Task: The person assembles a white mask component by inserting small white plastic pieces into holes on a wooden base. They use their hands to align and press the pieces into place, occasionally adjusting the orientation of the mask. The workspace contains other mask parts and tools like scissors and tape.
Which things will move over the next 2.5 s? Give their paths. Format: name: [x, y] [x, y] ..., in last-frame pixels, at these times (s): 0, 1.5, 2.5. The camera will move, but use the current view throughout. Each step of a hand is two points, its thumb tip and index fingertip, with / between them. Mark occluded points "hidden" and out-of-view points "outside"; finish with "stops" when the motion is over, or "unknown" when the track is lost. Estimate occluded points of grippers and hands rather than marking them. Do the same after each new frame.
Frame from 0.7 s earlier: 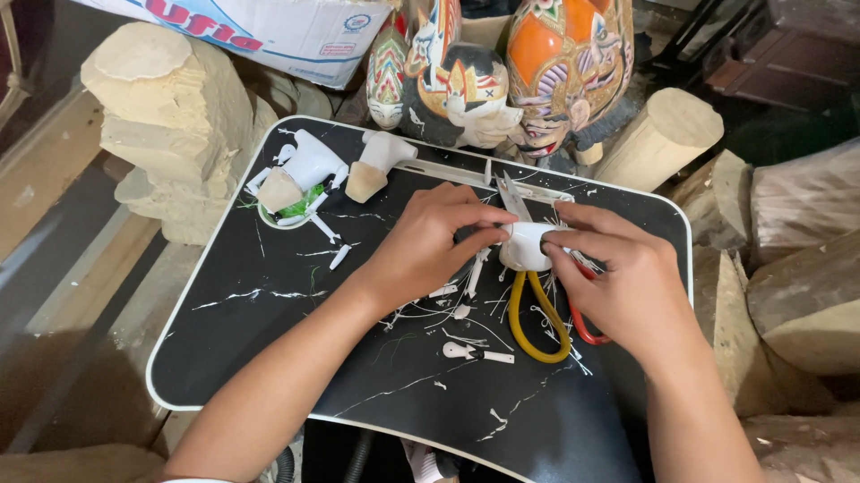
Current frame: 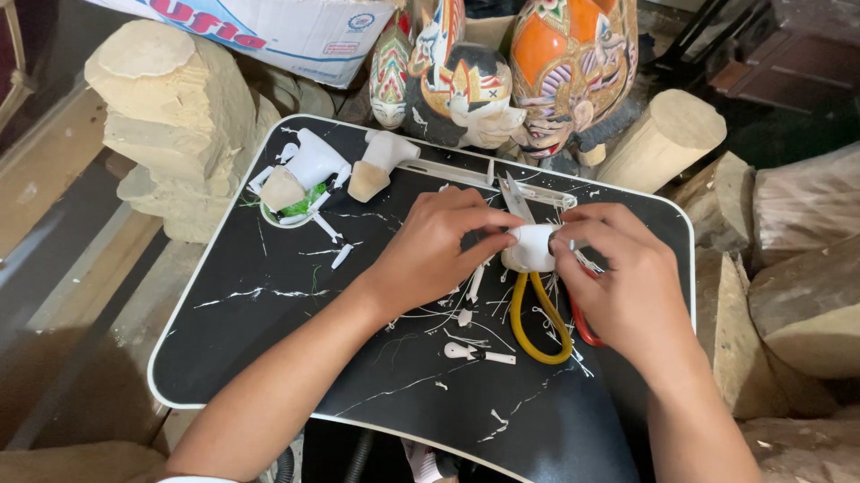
left hand: [510, 240]/[525, 226] [531, 254]/[534, 219] [523, 249]/[529, 211]
right hand: [560, 248]/[556, 243] [610, 212]/[607, 221] [604, 214]/[602, 215]

